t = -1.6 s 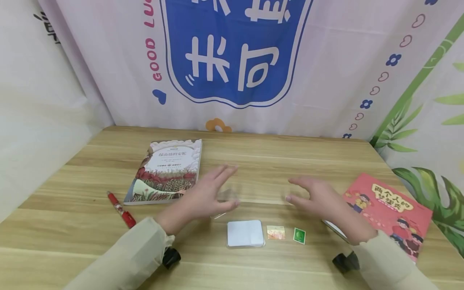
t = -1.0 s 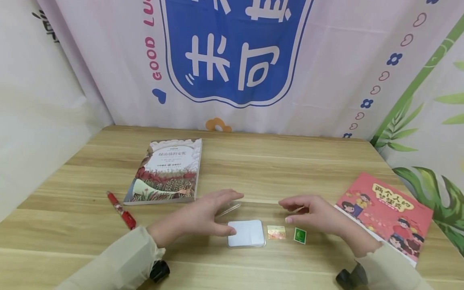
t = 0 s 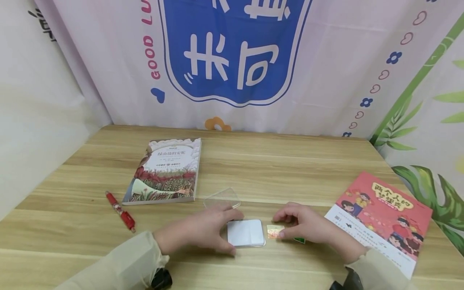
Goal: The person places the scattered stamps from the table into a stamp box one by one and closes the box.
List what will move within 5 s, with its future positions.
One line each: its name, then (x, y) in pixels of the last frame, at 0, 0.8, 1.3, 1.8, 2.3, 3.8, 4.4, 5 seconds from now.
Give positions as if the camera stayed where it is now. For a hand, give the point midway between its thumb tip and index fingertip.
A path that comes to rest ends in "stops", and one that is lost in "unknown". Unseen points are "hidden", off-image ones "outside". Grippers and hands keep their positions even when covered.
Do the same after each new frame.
orange and yellow stamp: (275, 232) (275, 231) (274, 230) (274, 225) (263, 224) (239, 229) stops
right hand: (269, 227) (269, 227) (270, 228) (269, 219) (260, 218) (236, 222) (236, 220) (264, 208)

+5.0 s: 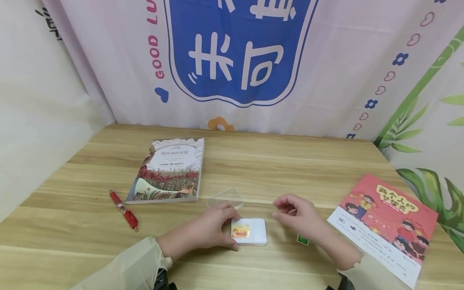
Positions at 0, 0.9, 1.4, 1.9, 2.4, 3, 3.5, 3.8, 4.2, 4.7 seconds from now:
green stamp: (303, 239) (303, 236) (302, 237) (303, 238) (302, 238) (290, 232) (279, 228) (273, 228) (266, 229) (262, 231)
right hand: (267, 209) (295, 232) (294, 234) (295, 235) (294, 235) (283, 226) (273, 222) (267, 222) (260, 223) (256, 224)

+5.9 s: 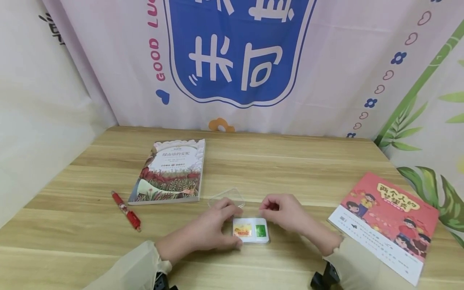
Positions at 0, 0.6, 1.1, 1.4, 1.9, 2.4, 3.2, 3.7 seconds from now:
clear plastic box lid: (227, 197) (227, 197) (226, 202) (227, 202) (229, 202) (235, 203) (244, 219) (250, 229)
left hand: (237, 227) (219, 200) (218, 202) (217, 203) (219, 202) (224, 203) (233, 216) (238, 225)
right hand: (254, 213) (233, 193) (228, 198) (228, 200) (230, 199) (237, 201) (248, 217) (251, 226)

